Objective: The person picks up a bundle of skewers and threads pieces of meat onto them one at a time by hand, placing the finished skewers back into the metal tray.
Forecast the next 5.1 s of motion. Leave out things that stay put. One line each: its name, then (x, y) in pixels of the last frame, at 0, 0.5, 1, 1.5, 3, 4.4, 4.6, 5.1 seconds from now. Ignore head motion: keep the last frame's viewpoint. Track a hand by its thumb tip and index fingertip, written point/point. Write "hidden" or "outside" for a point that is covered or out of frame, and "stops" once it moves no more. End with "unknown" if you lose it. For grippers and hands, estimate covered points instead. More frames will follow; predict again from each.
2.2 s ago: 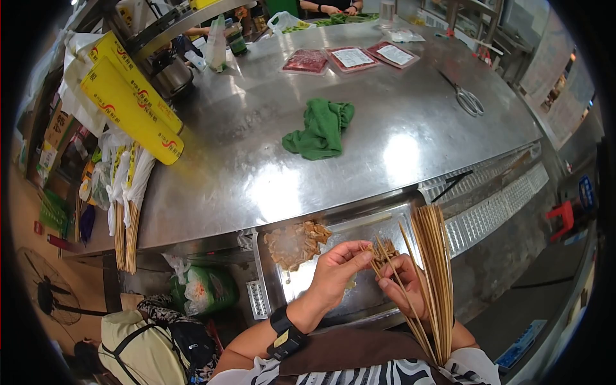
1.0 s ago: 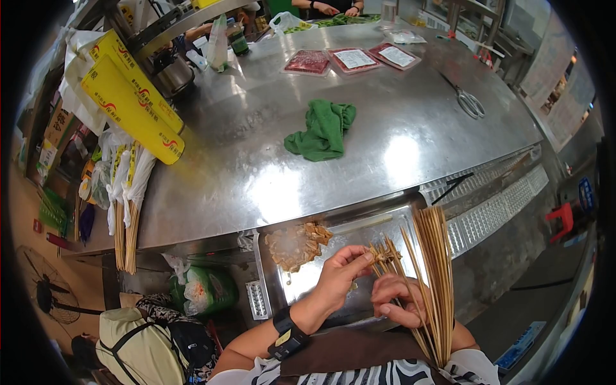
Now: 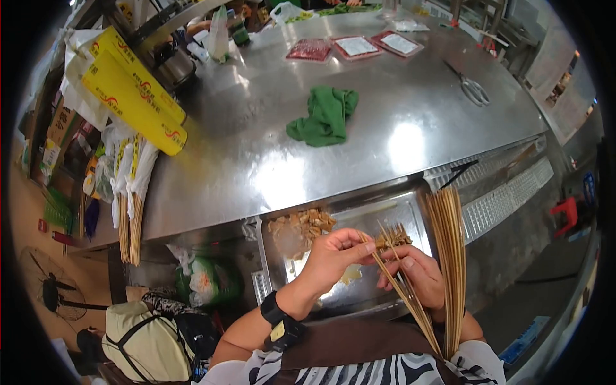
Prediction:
large bundle of bare bamboo skewers: (452, 258) (444, 257) (443, 258) (440, 259) (446, 258) (442, 262) stops
left hand: (369, 244)/(370, 242) (370, 237)/(374, 229) (360, 233)/(372, 226) (395, 222)/(390, 210) (305, 246)/(302, 239) (350, 229)/(354, 229) (346, 227)/(353, 228) (350, 232)/(359, 230)
right hand: (401, 261)/(384, 254) (392, 269)/(371, 265) (383, 273)/(368, 270) (379, 277)/(364, 274) (389, 265)/(381, 245) (383, 276)/(372, 255) stops

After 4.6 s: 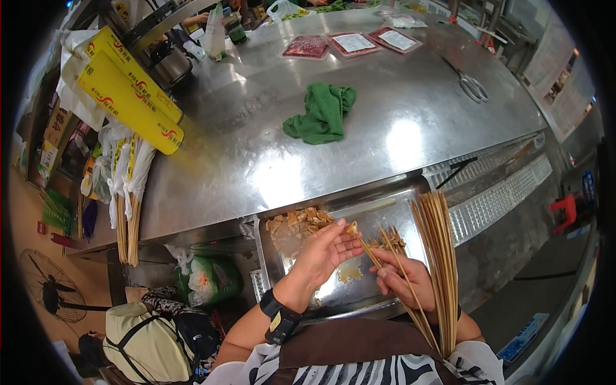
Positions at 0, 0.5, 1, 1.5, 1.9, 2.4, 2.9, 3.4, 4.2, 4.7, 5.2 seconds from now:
bunch of meat-tipped skewers: (399, 258) (399, 257) (400, 256) (399, 257) (398, 256) (400, 255) (399, 255) (398, 256) (397, 258) (400, 258) (392, 268)
small piece of marinated meat: (352, 229) (357, 230) (353, 230) (353, 228) (353, 228) (362, 234) (360, 233) (367, 235) (374, 246) (375, 247) (369, 255)
left hand: (344, 225)/(352, 226) (349, 230)/(357, 228) (347, 229)/(352, 228) (349, 229)/(353, 227) (351, 231)/(353, 227) (358, 238)/(359, 231) (351, 228)/(360, 227) (356, 231)/(365, 231) (365, 241)/(374, 241) (370, 248)/(372, 237) (365, 255)/(363, 249)
right hand: (382, 274)/(372, 253) (383, 273)/(374, 251) (384, 273)/(375, 251) (384, 272)/(373, 252) (384, 271)/(373, 251) (387, 268)/(374, 250) (385, 270)/(373, 251) (385, 269)/(376, 248) (386, 266)/(388, 259) (383, 272)/(382, 265) (382, 272)/(379, 269)

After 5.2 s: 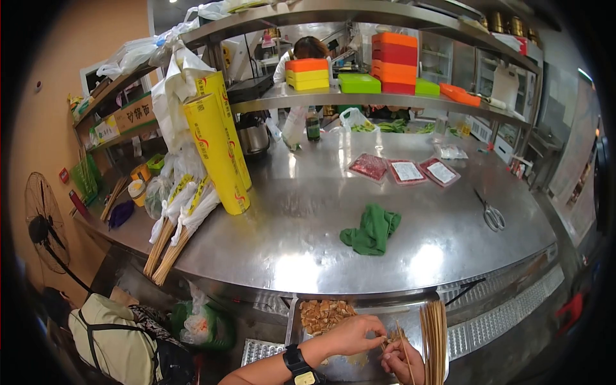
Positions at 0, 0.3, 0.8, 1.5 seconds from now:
left hand: (382, 339)/(381, 335) (384, 338)/(383, 335) (386, 334)/(386, 332) (379, 318)/(379, 316)

